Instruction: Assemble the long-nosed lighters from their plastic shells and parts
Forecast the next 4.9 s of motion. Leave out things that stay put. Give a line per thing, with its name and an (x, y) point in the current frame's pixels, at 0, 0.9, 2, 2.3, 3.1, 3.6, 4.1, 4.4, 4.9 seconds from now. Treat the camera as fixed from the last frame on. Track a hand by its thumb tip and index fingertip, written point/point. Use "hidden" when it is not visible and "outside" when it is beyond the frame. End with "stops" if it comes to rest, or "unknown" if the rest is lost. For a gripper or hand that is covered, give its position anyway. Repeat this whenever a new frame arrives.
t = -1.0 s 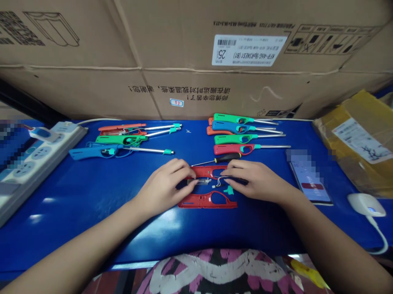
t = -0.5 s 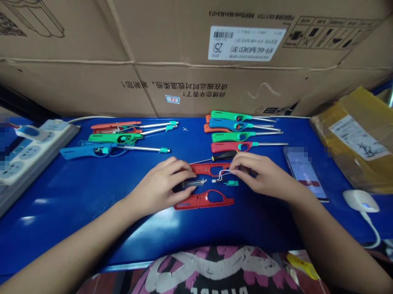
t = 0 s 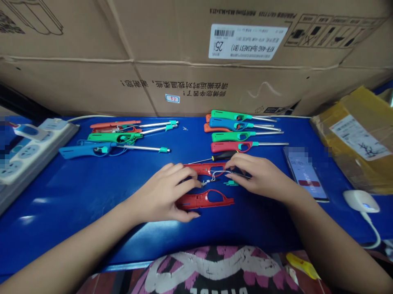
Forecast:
red lighter shell half: (204, 200) (203, 187) (202, 182) stops
metal nozzle tube with wires: (241, 172) (239, 172) (245, 174) (244, 185) (243, 181) (243, 177) (243, 179) stops
clear gas canister: (195, 183) (195, 172) stops
left hand: (198, 213)/(199, 189) (197, 196)/(197, 184) (196, 190)/(194, 180) (195, 191)/(193, 181) (194, 189)/(194, 180) (196, 188)/(204, 180) (187, 173)/(200, 174) (196, 179)/(201, 174) (198, 183)/(203, 178)
right hand: (231, 174)/(228, 172) (226, 184)/(224, 183) (242, 177)/(242, 177) (237, 187)/(239, 187) (238, 185)/(240, 187) (237, 181)/(236, 179) (235, 182)/(234, 182) (235, 183)/(233, 184) (238, 182)/(234, 183)

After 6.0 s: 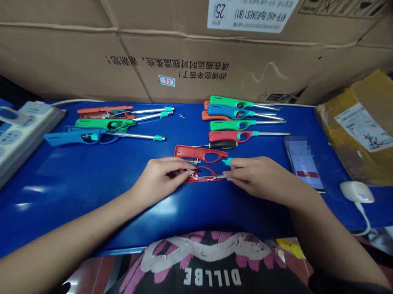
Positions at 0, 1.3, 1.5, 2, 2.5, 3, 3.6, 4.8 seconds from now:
metal nozzle tube with wires: (244, 175) (241, 175) (241, 175) (238, 177) (236, 178) (236, 182) (229, 182) hidden
teal plastic trigger: (227, 162) (218, 164) (216, 165) (227, 165) (224, 177) (229, 185) (222, 167) (205, 176)
right hand: (231, 177)/(231, 183) (220, 170)/(212, 162) (218, 161)/(212, 163) (214, 168)/(220, 170) (213, 182)/(212, 183) (217, 188)/(213, 189) (222, 170)/(210, 169) (206, 175)/(203, 172)

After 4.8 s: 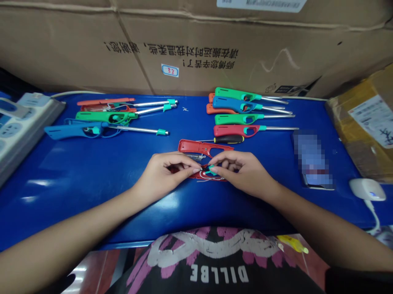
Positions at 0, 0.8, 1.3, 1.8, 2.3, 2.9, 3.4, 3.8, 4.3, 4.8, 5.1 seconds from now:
red lighter shell half: (200, 175) (200, 177) (200, 177) (197, 175) (197, 173) (200, 174) (201, 171) (201, 168) stops
metal nozzle tube with wires: hidden hidden hidden hidden hidden hidden (239, 175) (241, 171) (243, 169) stops
teal plastic trigger: (211, 171) (209, 175) (208, 176) (206, 173) (208, 172) (210, 173) (206, 164) stops
left hand: (197, 169)/(200, 169) (199, 171)/(203, 170) (198, 176)/(207, 172) (196, 180)/(206, 173) (196, 178)/(208, 165) (197, 179)/(207, 172) (200, 174)/(203, 168) (195, 173)/(196, 167) (196, 172)/(200, 164) (196, 176)/(204, 170) (197, 177)/(205, 174)
right hand: (211, 170)/(208, 168) (208, 174)/(209, 166) (208, 175)/(209, 166) (212, 172)/(213, 171) (213, 181)/(216, 179) (213, 181)/(217, 181) (219, 177)/(221, 175) (224, 171)/(220, 170) (224, 171)/(222, 172) (224, 175)/(218, 172) (223, 178)/(214, 173)

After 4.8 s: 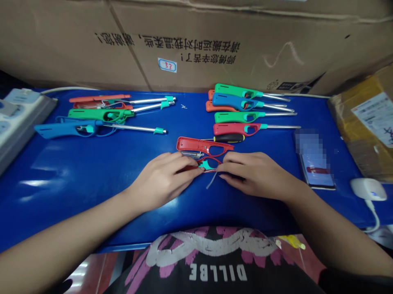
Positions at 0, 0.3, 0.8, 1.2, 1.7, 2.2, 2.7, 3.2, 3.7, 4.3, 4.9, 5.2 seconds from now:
metal nozzle tube with wires: (243, 169) (244, 168) (246, 165) (246, 165) (245, 167) (247, 167) (247, 167) (247, 171) (248, 171) (249, 171) (251, 170) (254, 167)
clear gas canister: (192, 154) (192, 154) (192, 154) (192, 154) (192, 154) (190, 156) (190, 155) (190, 156) (190, 158) (191, 161) (195, 163) (193, 165)
left hand: (195, 177)/(204, 170) (196, 178)/(204, 174) (194, 177)/(201, 174) (194, 177)/(201, 173) (193, 177)/(200, 173) (185, 159)/(188, 155) (185, 157)/(188, 153) (185, 158)/(186, 155) (186, 160)/(186, 157) (190, 165)/(188, 160) (193, 163)/(198, 164) (195, 158)/(194, 177)
right hand: (224, 175)/(217, 172) (223, 179)/(213, 174) (222, 180)/(214, 173) (222, 182)/(214, 174) (226, 171)/(220, 169) (227, 170)/(224, 168) (225, 170)/(220, 169) (221, 176)/(222, 174) (224, 174)/(230, 175) (225, 175)/(232, 176) (225, 170)/(232, 172) (226, 165)/(224, 165)

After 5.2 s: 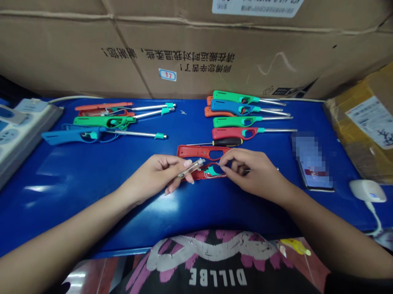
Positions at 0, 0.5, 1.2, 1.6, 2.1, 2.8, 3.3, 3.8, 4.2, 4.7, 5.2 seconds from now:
clear gas canister: (192, 168) (199, 173) stops
left hand: (194, 162)/(194, 181) (199, 177)/(204, 175) (199, 177)/(205, 175) (200, 178)/(203, 180) (200, 178)/(201, 182) (199, 178)/(198, 189) stops
right hand: (224, 168)/(222, 169) (218, 172)/(216, 172) (218, 173)/(217, 174) (218, 174)/(217, 176) (218, 174)/(216, 177) (218, 176)/(216, 178) (217, 176)/(215, 179) (216, 179)/(212, 179) (217, 179)/(213, 176) (217, 176)/(213, 179) (217, 177)/(213, 181)

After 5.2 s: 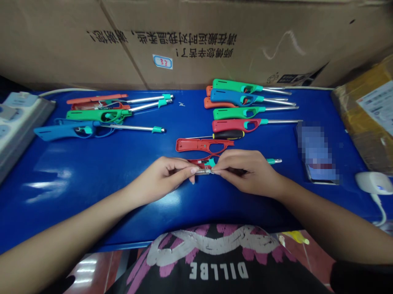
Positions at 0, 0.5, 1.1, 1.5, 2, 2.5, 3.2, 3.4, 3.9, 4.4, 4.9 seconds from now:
clear gas canister: (199, 171) (199, 169) (199, 169) (199, 170) (191, 167) stops
left hand: (199, 170)/(195, 185) (199, 167)/(195, 183) (198, 167)/(195, 182) (200, 168)/(196, 183) (191, 172)/(195, 167) (192, 170)/(195, 166) (187, 167)/(190, 165) (187, 170)/(192, 165) (187, 170)/(193, 166) (187, 169)/(192, 166) (183, 169)/(190, 164)
right hand: (218, 171)/(214, 176) (215, 174)/(213, 173) (218, 170)/(213, 171) (217, 170)/(212, 174) (217, 172)/(210, 160) (216, 180)/(203, 169) (236, 162)/(233, 163) (233, 167)/(228, 168) (229, 168)/(228, 172) (230, 166)/(228, 169) (233, 164)/(231, 164)

